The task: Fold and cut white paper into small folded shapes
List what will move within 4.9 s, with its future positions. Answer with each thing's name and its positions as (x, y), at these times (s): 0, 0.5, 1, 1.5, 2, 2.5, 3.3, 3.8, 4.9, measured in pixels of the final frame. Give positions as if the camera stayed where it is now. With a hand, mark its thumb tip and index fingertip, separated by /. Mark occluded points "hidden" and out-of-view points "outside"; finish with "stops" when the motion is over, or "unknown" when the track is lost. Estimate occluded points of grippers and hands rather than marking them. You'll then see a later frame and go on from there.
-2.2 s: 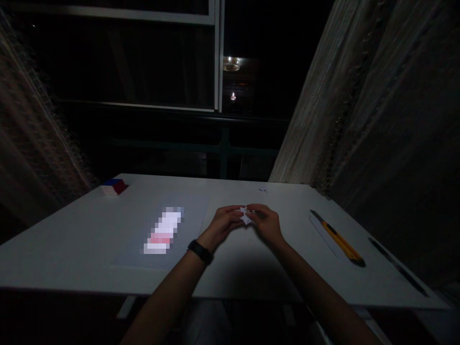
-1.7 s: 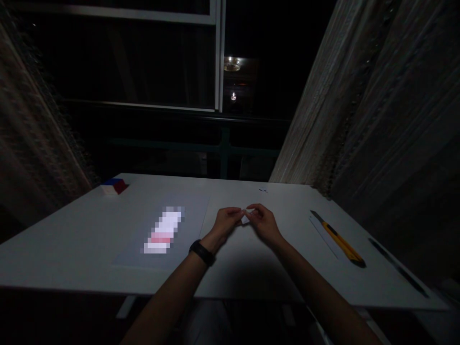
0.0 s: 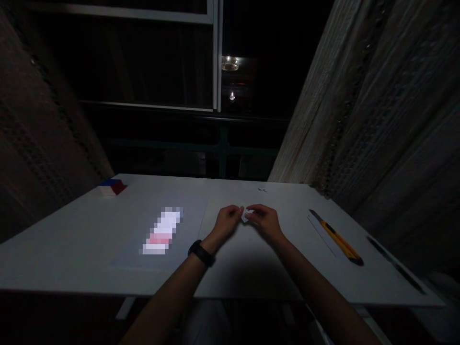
small folded white paper shape: (246, 216) (247, 219) (247, 220) (247, 217) (247, 217) (247, 217) (243, 208) (242, 210) (241, 227)
left hand: (244, 208)/(243, 217) (247, 210)/(245, 219) (246, 212)/(243, 221) (246, 209)/(241, 222) (246, 210)/(240, 223) (250, 210)/(244, 220) (248, 214)/(244, 208) (239, 208)/(235, 203) (238, 214)/(239, 215)
right hand: (246, 215)/(247, 210) (247, 215)/(249, 212) (246, 215)/(253, 210) (248, 212)/(251, 210) (248, 212)/(254, 209) (252, 210)/(254, 208) (250, 210)/(251, 208) (243, 215)/(245, 214) (250, 209)/(252, 218)

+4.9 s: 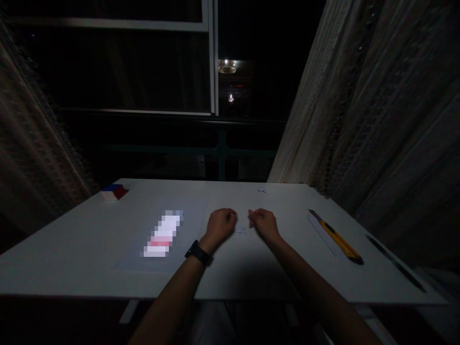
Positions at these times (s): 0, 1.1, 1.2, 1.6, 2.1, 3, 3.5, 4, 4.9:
black pen: (395, 262) (395, 262) (358, 210) (260, 190) (249, 209) (247, 201) (245, 204) (244, 205) (243, 208)
left hand: (237, 215)/(238, 216) (249, 253)/(249, 229) (249, 253)/(250, 227) (245, 258)/(244, 233) (253, 255)/(252, 257) (248, 248)/(251, 230) (248, 249)/(252, 231) (247, 247)/(254, 230) (247, 246)/(255, 229)
right hand: (249, 210)/(251, 219) (362, 227)/(366, 225) (352, 216)/(353, 216) (266, 196)/(264, 198) (253, 211)/(251, 212) (238, 209)/(239, 216) (236, 213)/(238, 219) stops

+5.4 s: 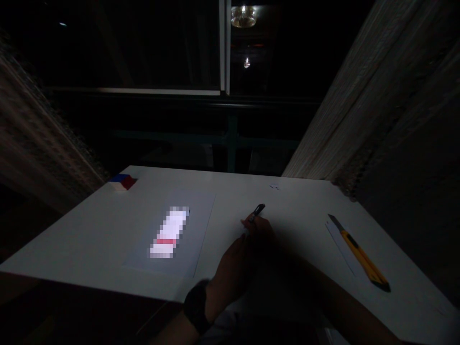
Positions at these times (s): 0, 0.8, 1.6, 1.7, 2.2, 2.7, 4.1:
small folded white paper shape: (246, 231) (248, 232) (248, 232) (248, 232) (246, 232) (247, 232) (274, 193)
black pen: (252, 217) (257, 216) (255, 217) (254, 217) (254, 217) (256, 217) (260, 233)
left hand: (254, 259)/(264, 243) (254, 260)/(261, 242) (253, 259)/(263, 241) (254, 260)/(263, 243) (254, 260)/(262, 240) (254, 260)/(261, 240) (241, 282)/(244, 285)
right hand: (243, 221)/(245, 226) (247, 218)/(248, 227) (246, 220)/(248, 228) (246, 221)/(247, 228) (246, 221)/(248, 229) (246, 220)/(249, 228) (252, 239)/(256, 243)

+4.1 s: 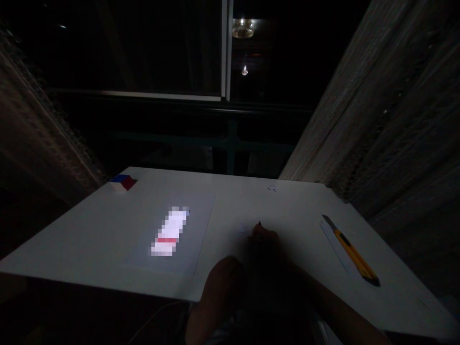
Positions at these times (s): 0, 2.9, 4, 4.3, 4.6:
black pen: (259, 231) (290, 198) (332, 236) (328, 234) (327, 237)
left hand: (241, 277)/(244, 280) (246, 291)/(249, 275) (242, 281)/(244, 286) (195, 263)/(197, 258) (175, 249)/(152, 235)
right hand: (251, 237)/(255, 241) (292, 199)/(293, 195) (328, 238)/(328, 237) (319, 237)/(323, 239) (245, 219)/(245, 216)

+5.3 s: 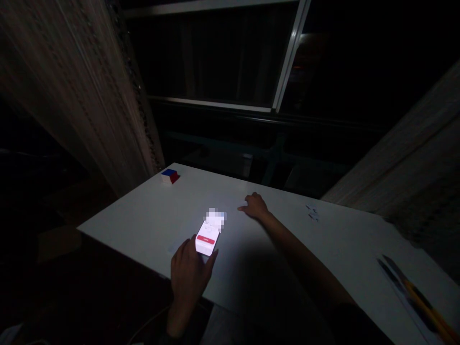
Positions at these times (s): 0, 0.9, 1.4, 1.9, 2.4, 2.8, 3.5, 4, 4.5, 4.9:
white paper sheet: (216, 235) (217, 232) (218, 230) (219, 231) (225, 230) (229, 231) (268, 239) (290, 282) (331, 283) (353, 270)
left hand: (213, 252)/(199, 237) (213, 252)/(200, 238) (214, 252)/(200, 238) (215, 251)/(202, 239) (216, 252)/(203, 240) (215, 252)/(203, 240) (215, 253)/(203, 239) (231, 243)/(222, 226) (278, 244)/(267, 235) (298, 229)/(287, 233)
right hand: (238, 209)/(246, 203) (244, 198)/(246, 198) (243, 198)/(240, 197) (237, 209)/(238, 212) (246, 208)/(246, 208) (251, 206)/(250, 209) (282, 205)/(281, 202) (306, 242)/(302, 245) (339, 244)/(330, 241) (349, 255)/(337, 245)

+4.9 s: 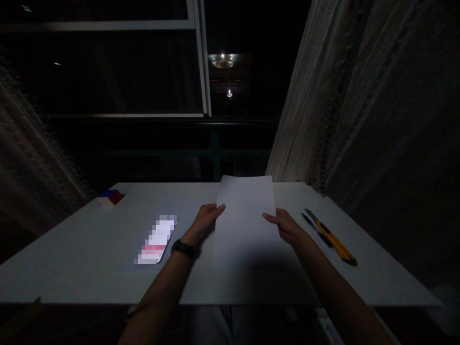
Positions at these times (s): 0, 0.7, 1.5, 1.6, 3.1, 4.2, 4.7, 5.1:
white paper sheet: (246, 219) (248, 227) (251, 224) (249, 233) (250, 248) (246, 244) stops
left hand: (226, 208)/(223, 215) (227, 219)/(226, 223) (225, 223)/(226, 215) (220, 216)/(222, 211) (233, 227)/(232, 209) (225, 213)/(224, 210) (224, 217)/(224, 207) (224, 217)/(224, 206)
right hand: (264, 215)/(261, 211) (262, 223)/(259, 213) (266, 226)/(260, 213) (266, 222)/(261, 215) (252, 220)/(255, 209) (248, 220)/(249, 209) (247, 222)/(251, 207) (248, 220)/(252, 207)

